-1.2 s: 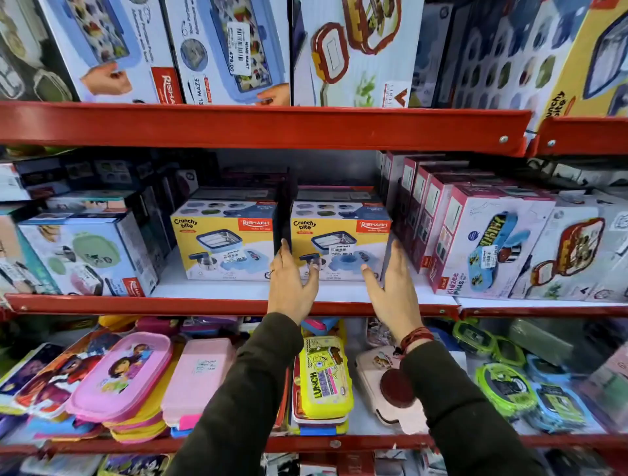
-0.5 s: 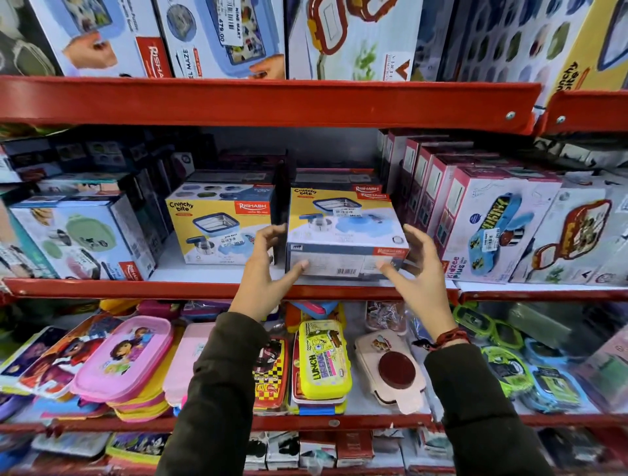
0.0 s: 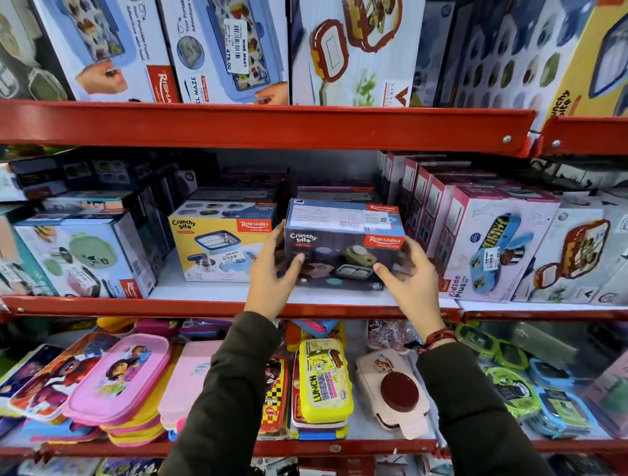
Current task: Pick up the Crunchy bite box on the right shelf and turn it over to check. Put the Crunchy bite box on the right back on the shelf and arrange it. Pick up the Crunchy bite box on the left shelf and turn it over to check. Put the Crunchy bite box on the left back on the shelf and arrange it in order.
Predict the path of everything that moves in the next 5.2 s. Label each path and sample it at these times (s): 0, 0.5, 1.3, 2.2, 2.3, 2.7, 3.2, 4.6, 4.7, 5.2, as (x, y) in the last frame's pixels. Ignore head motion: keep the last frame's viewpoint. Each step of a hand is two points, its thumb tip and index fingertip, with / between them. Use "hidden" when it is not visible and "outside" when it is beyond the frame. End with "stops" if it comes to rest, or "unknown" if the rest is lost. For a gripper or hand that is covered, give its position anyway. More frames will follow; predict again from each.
Crunchy bite box, yellow and dark sides: (223, 240) (223, 240) (225, 242) (217, 250) (217, 249) (221, 248) (206, 253) (211, 256) stops
left hand: (298, 257)/(284, 226) (301, 257)/(284, 229) (203, 274)/(179, 253) (175, 266)/(156, 230) (178, 264)/(160, 233) (180, 259)/(166, 233) (134, 240)/(158, 229) (272, 256)/(262, 225) (279, 253)/(263, 226) (318, 259)/(293, 233)
right hand: (376, 267)/(394, 239) (372, 261)/(393, 240) (252, 285)/(270, 252) (252, 266)/(268, 234) (252, 263)/(265, 234) (252, 255)/(272, 232) (250, 252)/(254, 237) (372, 247)/(387, 236) (383, 244)/(397, 235) (385, 238)/(393, 232)

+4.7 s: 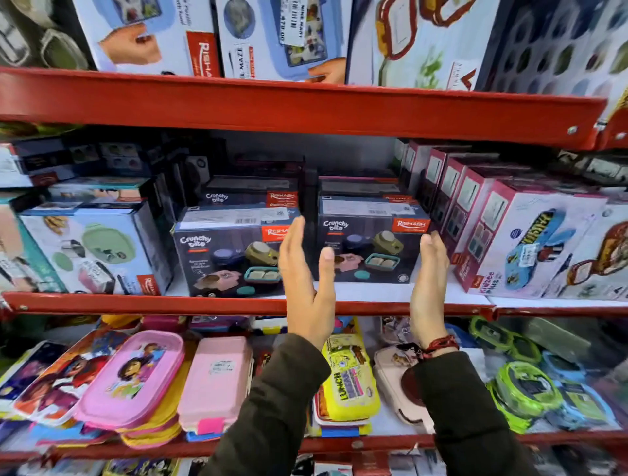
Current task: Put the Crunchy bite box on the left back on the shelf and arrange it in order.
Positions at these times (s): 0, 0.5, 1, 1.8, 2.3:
Crunchy bite box, yellow and dark sides: (371, 240) (371, 240) (380, 247) (390, 259) (390, 259)
left hand: (325, 250)/(303, 219) (361, 255)/(330, 226) (332, 253)/(321, 236) (308, 273)/(306, 248) (176, 268)/(165, 249)
right hand: (428, 240)/(437, 230) (427, 233)/(428, 227) (447, 242)/(427, 238) (484, 268)/(478, 243) (292, 265)/(307, 248)

